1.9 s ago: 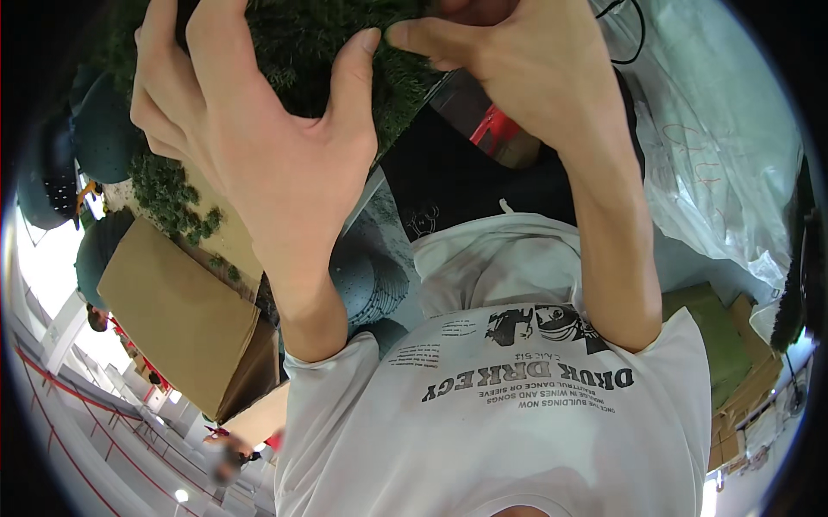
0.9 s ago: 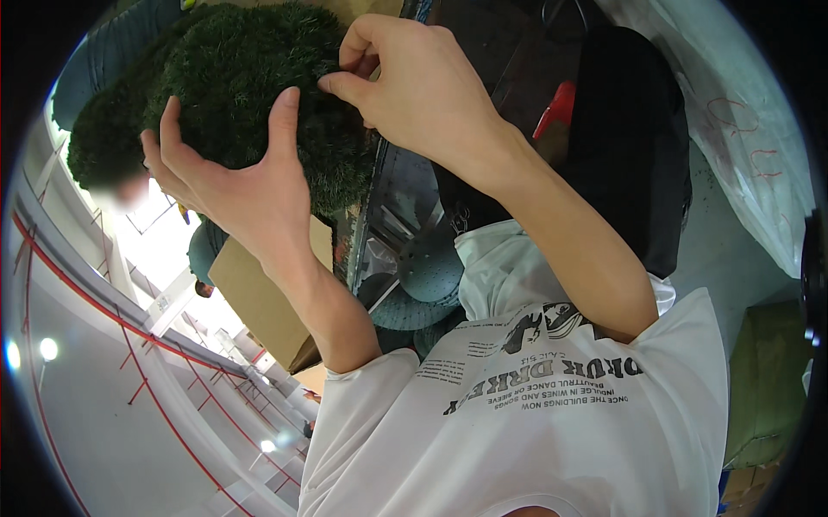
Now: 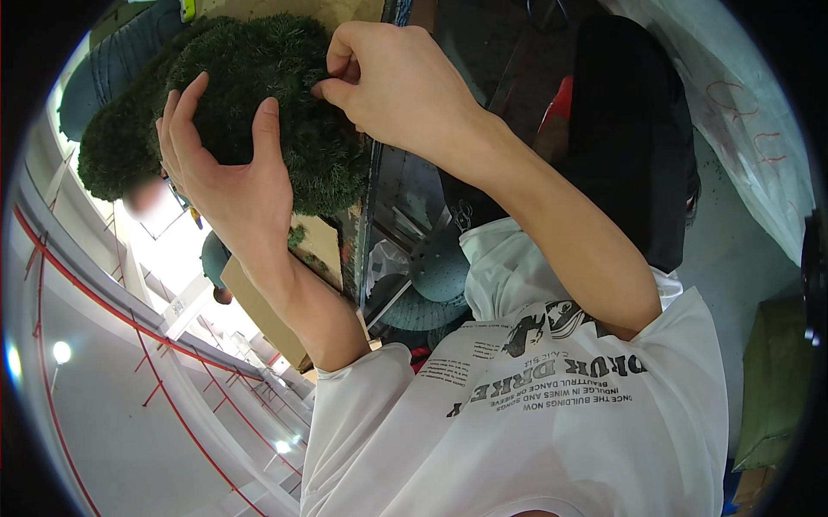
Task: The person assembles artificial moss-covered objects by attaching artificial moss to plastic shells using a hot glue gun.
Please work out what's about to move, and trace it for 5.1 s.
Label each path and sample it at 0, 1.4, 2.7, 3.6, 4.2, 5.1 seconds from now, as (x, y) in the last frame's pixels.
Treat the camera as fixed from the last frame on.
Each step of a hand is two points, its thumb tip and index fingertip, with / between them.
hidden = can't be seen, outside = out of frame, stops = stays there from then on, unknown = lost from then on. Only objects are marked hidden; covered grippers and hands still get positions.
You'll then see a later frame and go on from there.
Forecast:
white hot glue gun: hidden outside outside (450, 33) (410, 78) (406, 76)
left hand: (272, 99)/(208, 74) (260, 106)/(253, 99) (299, 89)/(278, 69) (295, 93)/(270, 64) (288, 107)/(270, 71) (287, 112)/(271, 73)
right hand: (324, 86)/(346, 72) (333, 113)/(309, 98) outside (448, 90)/(450, 47) (410, 116)/(399, 94) (399, 106)/(384, 83)

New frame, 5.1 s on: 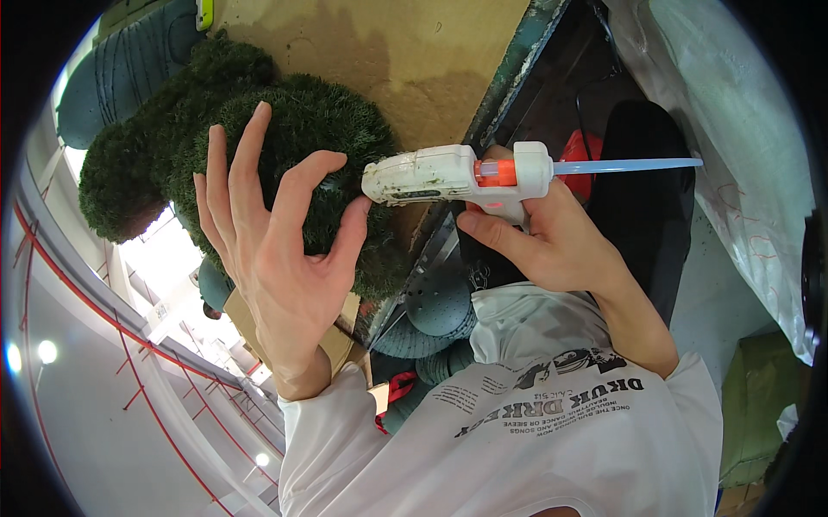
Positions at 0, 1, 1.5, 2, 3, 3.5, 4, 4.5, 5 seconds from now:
moss-covered topiary figure: (298, 168) (296, 177) (301, 196) (301, 196) (301, 196) (301, 196) (296, 177) stops
white hot glue gun: (466, 177) (486, 164) outside outside stops
small artificial moss sprig: hidden hidden hidden hidden (396, 376) (475, 234) (383, 160) (367, 172) (368, 174)
left hand: (343, 201)/(333, 161) (345, 201)/(325, 164) (243, 379)/(242, 374) (321, 372)/(321, 373) (407, 369)/(375, 364) (445, 309)/(405, 299) (330, 186)/(340, 179) (317, 194)/(331, 170) (337, 195)/(330, 166)
right hand: (466, 224)/(450, 190) (488, 222)/(484, 193) outside outside (389, 397)/(395, 365) (470, 251)/(468, 213) (388, 177)/(375, 145) (380, 181)/(369, 160) (384, 182)/(370, 160)

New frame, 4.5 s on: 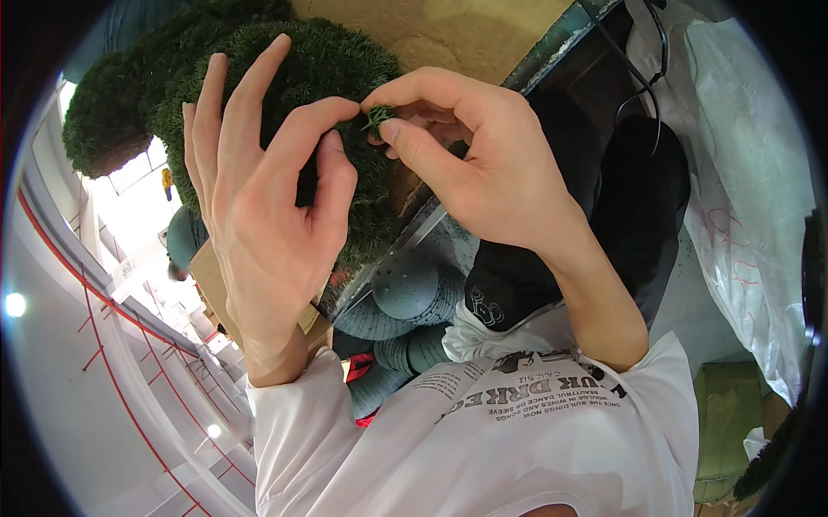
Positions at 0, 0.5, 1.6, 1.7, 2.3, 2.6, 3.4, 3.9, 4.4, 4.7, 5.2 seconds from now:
moss-covered topiary figure: (285, 123) (290, 125) (294, 139) (291, 140) (293, 127) (286, 129) (285, 123) (281, 138) (275, 143) (274, 140) (274, 120)
left hand: (320, 130)/(340, 108) (339, 137)/(340, 103) (304, 168)/(289, 107) (286, 167)/(268, 110) (345, 197)/(343, 154) (350, 203)/(343, 160) (360, 222)/(344, 170) (147, 180)/(167, 112) (150, 191)/(167, 131) (153, 173)/(168, 120) (336, 141)/(223, 125)
right hand: (391, 129)/(381, 106) (393, 132)/(383, 107) (387, 141)/(370, 117) (387, 139)/(370, 116) (395, 125)/(394, 114) (392, 127)/(393, 117) (384, 131)/(387, 118) (371, 127)/(396, 105) (365, 139)/(389, 110) (361, 132)/(384, 115) (401, 196)/(368, 150)

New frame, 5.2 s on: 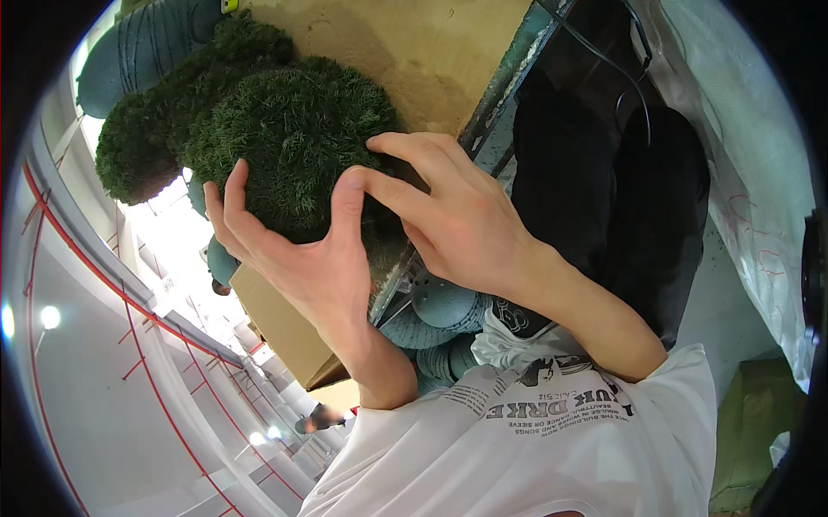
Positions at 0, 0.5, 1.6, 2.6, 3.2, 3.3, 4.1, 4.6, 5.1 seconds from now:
moss-covered topiary figure: (295, 149) (296, 148) (297, 149) (293, 159) (283, 159) (285, 156) (288, 153) (288, 159) (278, 173)
left hand: (345, 168)/(245, 162) (333, 169)/(250, 159) (334, 168)/(253, 154) (200, 223)/(197, 183) (256, 198)/(206, 179) (312, 181)/(219, 167) (322, 178)/(230, 156) (196, 209)/(197, 182) (211, 207)/(205, 178)
right hand: (411, 212)/(373, 174) (409, 200)/(376, 159) (366, 158)/(385, 158) (365, 165)/(384, 154) (370, 163)/(389, 153) (367, 163)/(389, 153) (363, 165)/(394, 156) (367, 167)/(385, 153) (372, 165)/(376, 136)

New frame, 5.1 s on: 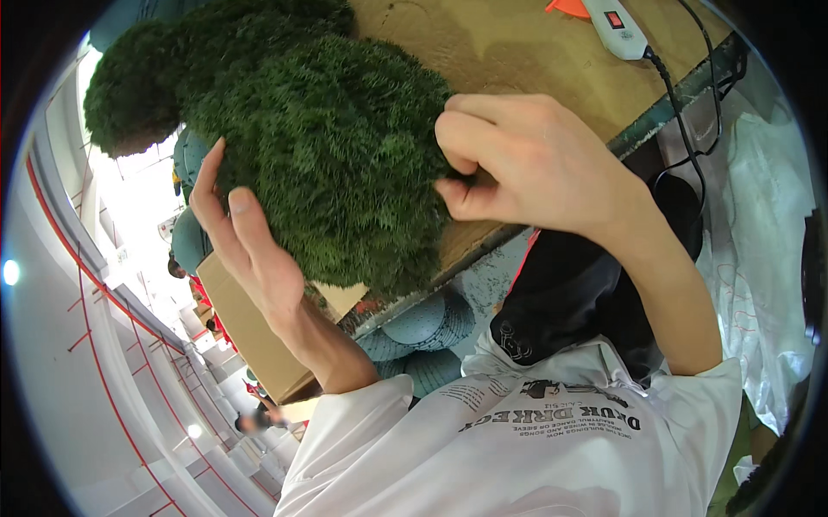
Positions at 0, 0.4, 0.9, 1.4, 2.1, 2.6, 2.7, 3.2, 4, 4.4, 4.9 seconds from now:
moss-covered topiary figure: (334, 162) (334, 173) (352, 167) (322, 151) (181, 166) (191, 150) (195, 131) (189, 157) (199, 149) (304, 156) (474, 105)
white hot glue gun: (605, 19) (605, 19) (605, 19) (605, 19) (605, 19) (605, 19) (605, 19) (605, 19) outside outside (731, 336)
left hand: (227, 183)/(220, 144) (227, 173)/(215, 138) (312, 262)/(296, 243) (312, 270)/(332, 237) (212, 289)/(229, 222) (220, 289)/(233, 225) (222, 290)/(235, 225) (212, 299)/(219, 222) (239, 276)/(238, 215) (359, 276)/(336, 238) (507, 239)/(498, 158)
right hand: (451, 184)/(469, 155) (448, 166)/(479, 143) (497, 115)/(483, 73) (414, 79)/(410, 64) (255, 110)/(238, 31) (217, 29)/(249, 6) (311, 6)/(338, 7) (414, 174)/(417, 164) outside (665, 60)/(682, 70) (686, 347)/(710, 305)

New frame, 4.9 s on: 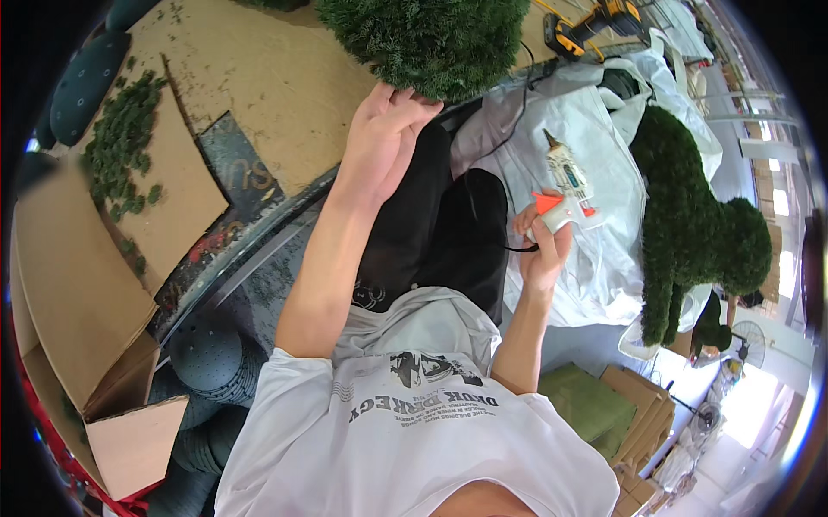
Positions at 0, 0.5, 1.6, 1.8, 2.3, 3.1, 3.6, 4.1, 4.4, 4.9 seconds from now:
moss-covered topiary figure: (427, 39) (422, 72) (426, 61) (427, 62) (429, 67) (439, 72) (456, 77) (470, 83) stops
white hot glue gun: (567, 191) (510, 187) (451, 144) (449, 145) (450, 144) (453, 146) (452, 157) (274, 153) (246, 124) (292, 113)
left hand: (425, 109)/(425, 69) (425, 113)/(397, 106) (447, 93)/(442, 28) unknown
right hand: (538, 215)/(542, 190) (478, 205)/(481, 183) (439, 168)/(447, 154) (442, 164)/(446, 156) (441, 165)/(443, 156) (441, 168)/(447, 161) (443, 177)/(451, 166) (301, 168)/(309, 142) (275, 135)/(279, 98) (297, 142)/(308, 110)

